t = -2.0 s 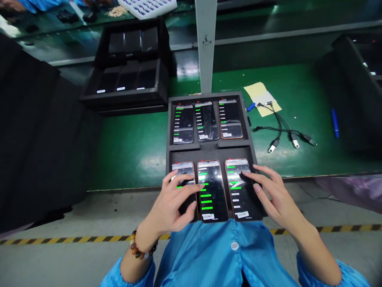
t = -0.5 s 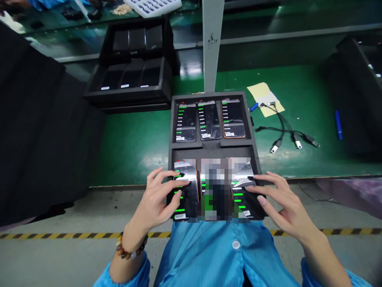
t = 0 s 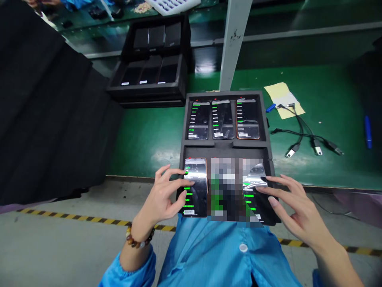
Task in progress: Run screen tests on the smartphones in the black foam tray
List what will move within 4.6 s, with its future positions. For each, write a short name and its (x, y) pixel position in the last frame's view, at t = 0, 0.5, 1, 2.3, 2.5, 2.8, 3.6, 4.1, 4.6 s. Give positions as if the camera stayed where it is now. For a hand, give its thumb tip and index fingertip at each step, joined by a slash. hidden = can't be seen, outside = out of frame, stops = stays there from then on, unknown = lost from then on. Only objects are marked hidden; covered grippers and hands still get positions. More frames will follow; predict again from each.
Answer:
left hand: (138, 195)/(147, 190) (132, 202)/(143, 195) (133, 202)/(144, 194) (139, 179)/(145, 166) (141, 185)/(145, 172) (137, 207)/(144, 193) (145, 235)/(158, 230) (148, 232)/(167, 218) (146, 206)/(163, 185)
right hand: (230, 205)/(218, 195) (230, 206)/(218, 195) (229, 208)/(217, 196) (177, 180)/(166, 165) (175, 186)/(162, 172) (181, 213)/(162, 198) (209, 241)/(187, 225) (212, 232)/(192, 215) (204, 197)/(188, 180)

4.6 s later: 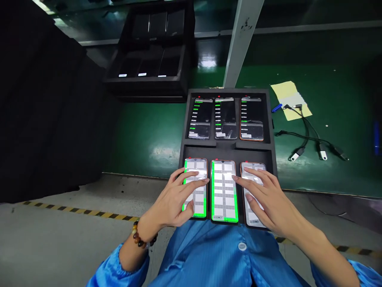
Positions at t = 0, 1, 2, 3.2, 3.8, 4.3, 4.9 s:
left hand: (145, 208)/(164, 187) (135, 183)/(144, 167) (138, 210)/(152, 197) (136, 189)/(144, 176) (136, 191)/(144, 178) (144, 199)/(156, 186) (152, 201)/(163, 189)
right hand: (205, 201)/(190, 184) (187, 181)/(172, 167) (198, 221)/(178, 208) (187, 192)/(169, 176) (183, 194)/(166, 182) (186, 202)/(169, 188) (207, 205)/(190, 187)

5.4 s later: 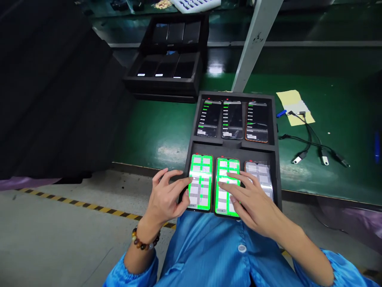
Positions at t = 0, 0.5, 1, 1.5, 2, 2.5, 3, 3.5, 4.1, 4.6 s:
left hand: (140, 195)/(150, 187) (152, 199)/(163, 190) (152, 203)/(162, 195) (144, 217)/(156, 206) (133, 213)/(144, 203) (150, 219)/(162, 207) (131, 188)/(140, 179) (145, 143)/(145, 135) (154, 194)/(150, 160) (161, 178)/(153, 151)
right hand: (192, 204)/(175, 189) (197, 209)/(180, 195) (211, 212)/(192, 198) (205, 211)/(186, 194) (207, 221)/(186, 206) (204, 223)/(184, 207) (228, 191)/(216, 176) (223, 207)/(207, 192) (228, 241)/(211, 225) (228, 244)/(211, 228)

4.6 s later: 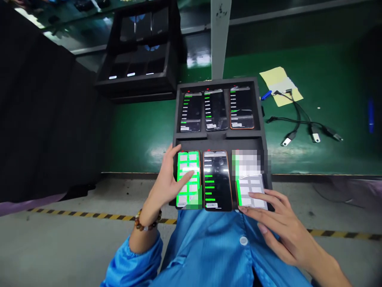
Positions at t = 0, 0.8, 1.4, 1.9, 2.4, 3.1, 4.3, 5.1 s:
left hand: (146, 175)/(135, 150) (133, 145)/(128, 130) stops
right hand: (218, 231)/(199, 218) (249, 232)/(228, 213) (235, 192)/(219, 175) (222, 167)/(207, 154) (216, 167)/(199, 153) (234, 226)/(211, 208) (220, 202)/(201, 184) (225, 190)/(210, 169)

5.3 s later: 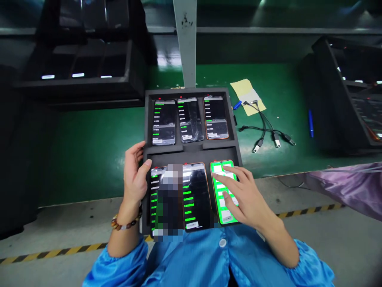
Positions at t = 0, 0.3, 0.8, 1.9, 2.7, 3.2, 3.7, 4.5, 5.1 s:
black adapter cable with dark USB drive: (269, 131) (269, 131) (269, 131) hidden (250, 195) (259, 196) (257, 214) (256, 218) (261, 211)
left hand: (105, 164)/(97, 146) (105, 163)/(98, 146) (104, 159)/(99, 144) (122, 210)/(135, 195) (132, 205)/(143, 186) (105, 202)/(117, 187) (135, 208)/(148, 193) (118, 218)/(133, 202) (128, 225)/(144, 208)
right hand: (188, 199)/(173, 181) (204, 191)/(194, 174) (197, 161)/(195, 144) unknown

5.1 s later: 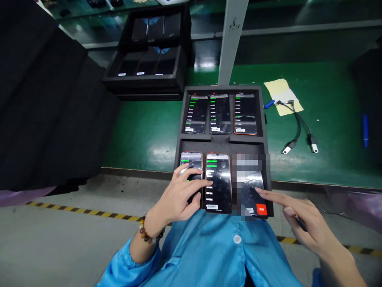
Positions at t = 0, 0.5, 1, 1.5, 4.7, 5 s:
black adapter cable with dark USB drive: (300, 222) (301, 218) (294, 210) (286, 211) (279, 238) (279, 238)
pair of black adapter cables with silver USB drives: (301, 127) (301, 127) (301, 127) (301, 127) outside (243, 261)
left hand: (153, 200)/(168, 189) (151, 210)/(170, 203) (128, 190)/(141, 181) (122, 189)/(137, 181) (182, 156)/(183, 154) (188, 160)/(183, 157)
right hand: (240, 215)/(220, 201) (243, 213)/(223, 198) (243, 209)/(223, 197) (263, 208)/(250, 194) (289, 267)/(282, 270) (192, 248)/(187, 247)

